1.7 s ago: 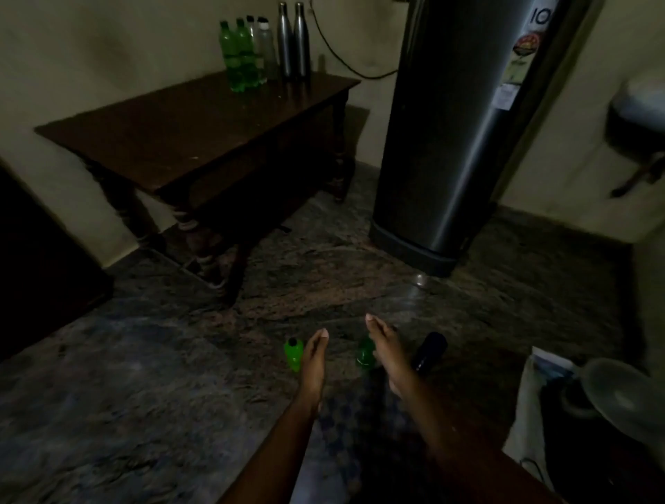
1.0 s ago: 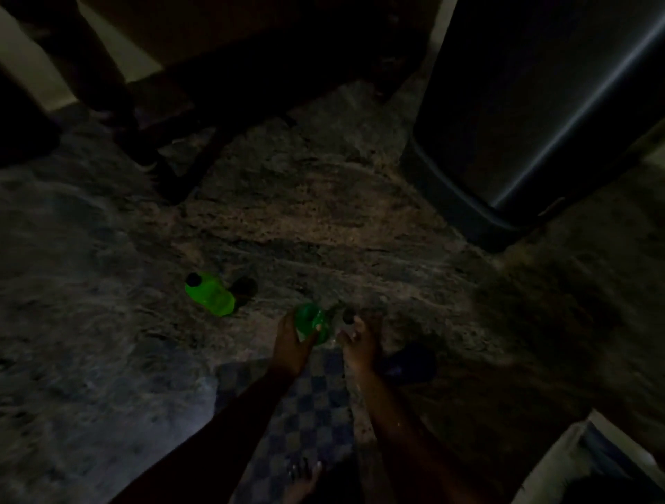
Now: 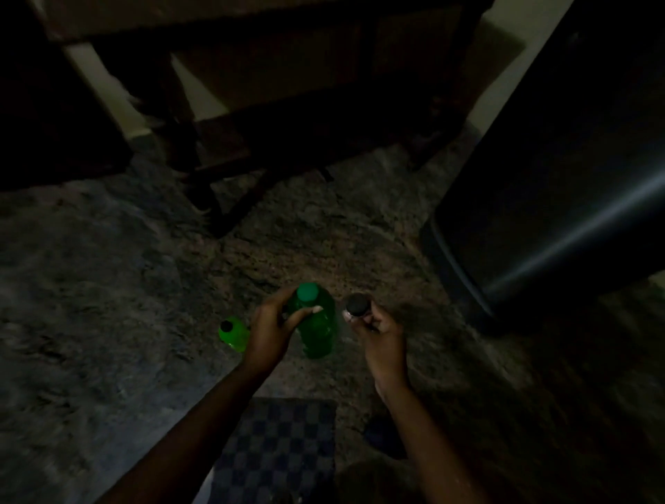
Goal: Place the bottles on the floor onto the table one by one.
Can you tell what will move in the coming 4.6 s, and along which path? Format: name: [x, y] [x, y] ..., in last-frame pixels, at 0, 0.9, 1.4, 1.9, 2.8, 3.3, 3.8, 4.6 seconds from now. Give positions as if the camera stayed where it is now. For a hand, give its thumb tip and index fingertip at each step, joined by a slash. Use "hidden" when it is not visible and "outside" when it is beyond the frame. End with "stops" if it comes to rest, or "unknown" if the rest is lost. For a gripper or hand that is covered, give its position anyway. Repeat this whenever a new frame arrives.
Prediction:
green bottle with green cap: [314, 321] outside outside outside outside outside stops
clear bottle with black cap: [356, 320] outside outside outside outside stops
left hand: [315, 306]/[314, 284] outside outside outside outside outside outside [282, 249]/[288, 237]
right hand: [349, 312]/[355, 292] outside outside outside outside outside outside [377, 242]/[367, 239]

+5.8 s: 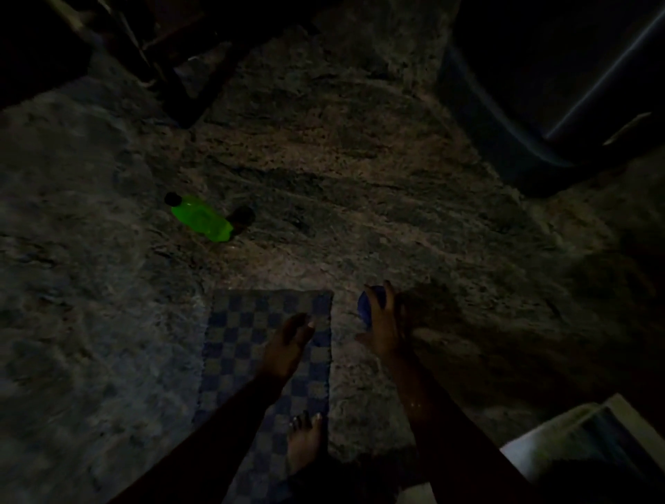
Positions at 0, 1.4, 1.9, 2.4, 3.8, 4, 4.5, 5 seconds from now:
bright green bottle with black cap: [202, 218] hidden [139, 156] outside outside outside outside outside
dark blue bottle: [372, 307] [187, 186] [87, 78] outside outside outside outside outside
right hand: [360, 305]/[374, 282] [188, 198]/[191, 176] [89, 97]/[95, 58] outside outside outside outside outside

